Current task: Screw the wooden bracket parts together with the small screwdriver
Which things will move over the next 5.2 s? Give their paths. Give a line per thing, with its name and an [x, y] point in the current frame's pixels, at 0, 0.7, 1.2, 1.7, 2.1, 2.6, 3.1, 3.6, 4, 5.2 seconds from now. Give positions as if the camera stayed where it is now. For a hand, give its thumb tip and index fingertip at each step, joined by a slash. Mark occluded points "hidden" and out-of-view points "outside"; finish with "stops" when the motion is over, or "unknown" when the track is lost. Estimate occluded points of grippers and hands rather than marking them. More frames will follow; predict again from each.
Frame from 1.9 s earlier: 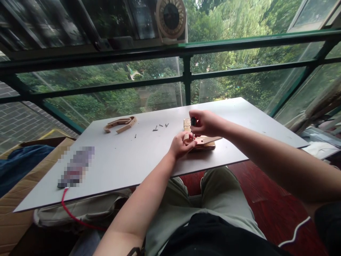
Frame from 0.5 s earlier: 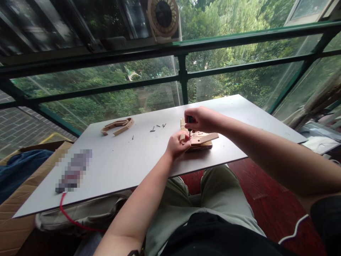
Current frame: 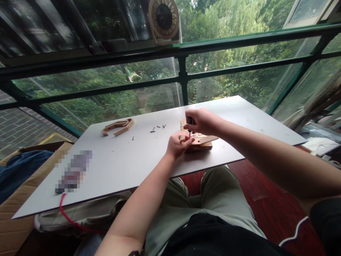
left hand: [193, 138]/[187, 145] [192, 145]/[190, 139] [193, 145]/[190, 140] [193, 145]/[190, 142] [192, 145]/[190, 141] [193, 145]/[190, 141] [193, 145]/[189, 142] [192, 140]/[190, 141] stops

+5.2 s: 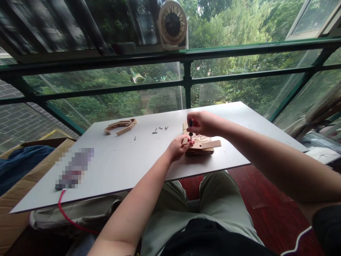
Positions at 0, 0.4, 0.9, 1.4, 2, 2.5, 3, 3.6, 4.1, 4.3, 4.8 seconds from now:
left hand: [193, 143]/[192, 144] [194, 144]/[191, 144] [193, 144]/[192, 144] [194, 148]/[192, 139] [194, 147]/[190, 142] [194, 148]/[191, 142] [193, 148]/[191, 143] [194, 148]/[190, 142] [193, 149]/[189, 140] [190, 150]/[188, 139] [189, 149]/[185, 141]

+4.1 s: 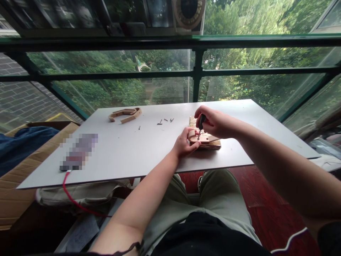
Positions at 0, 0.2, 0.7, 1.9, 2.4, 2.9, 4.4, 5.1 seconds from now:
right hand: [205, 127]/[196, 120] [205, 126]/[197, 121] [204, 126]/[202, 123] [201, 127]/[203, 123] [208, 130]/[199, 124] [202, 127]/[204, 124] [197, 126]/[203, 123] [198, 126]/[207, 125]

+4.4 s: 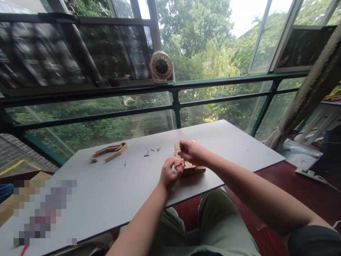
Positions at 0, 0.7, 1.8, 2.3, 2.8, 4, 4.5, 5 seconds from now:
small dark-handled screwdriver: [182, 149] [185, 149] [182, 154] [189, 153] [187, 152] [184, 152] [184, 155] [184, 161]
right hand: [179, 154]/[184, 151] [180, 154]/[188, 151] [179, 155]/[176, 153] [183, 150]/[187, 152] [187, 154]/[184, 150] [183, 156]/[183, 153] [186, 156]/[183, 155] [186, 158]/[186, 158]

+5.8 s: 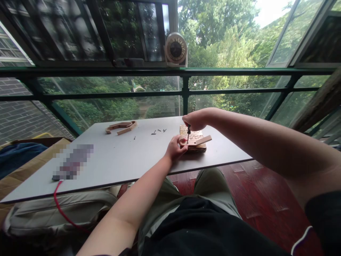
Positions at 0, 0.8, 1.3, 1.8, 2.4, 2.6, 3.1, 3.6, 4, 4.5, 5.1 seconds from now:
right hand: [194, 130]/[189, 127] [189, 130]/[187, 123] [183, 130]/[196, 132] [190, 128]/[191, 125] [187, 128]/[186, 125] [192, 130]/[188, 127] [184, 128]/[198, 129] [187, 128]/[192, 128] [192, 132]/[188, 131] [184, 128]/[193, 130] [193, 132]/[189, 126]

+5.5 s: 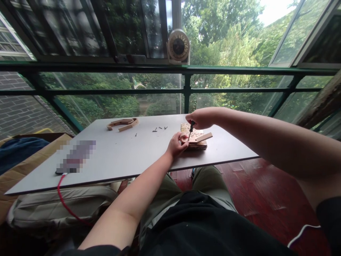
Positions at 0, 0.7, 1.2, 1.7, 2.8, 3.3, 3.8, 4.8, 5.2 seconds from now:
right hand: [196, 127]/[192, 126] [193, 129]/[193, 127] [189, 127]/[200, 131] [190, 128]/[195, 129] [185, 130]/[197, 133] [183, 129]/[193, 134] [184, 126]/[195, 133] [198, 127]/[191, 128] [199, 128]/[193, 128]

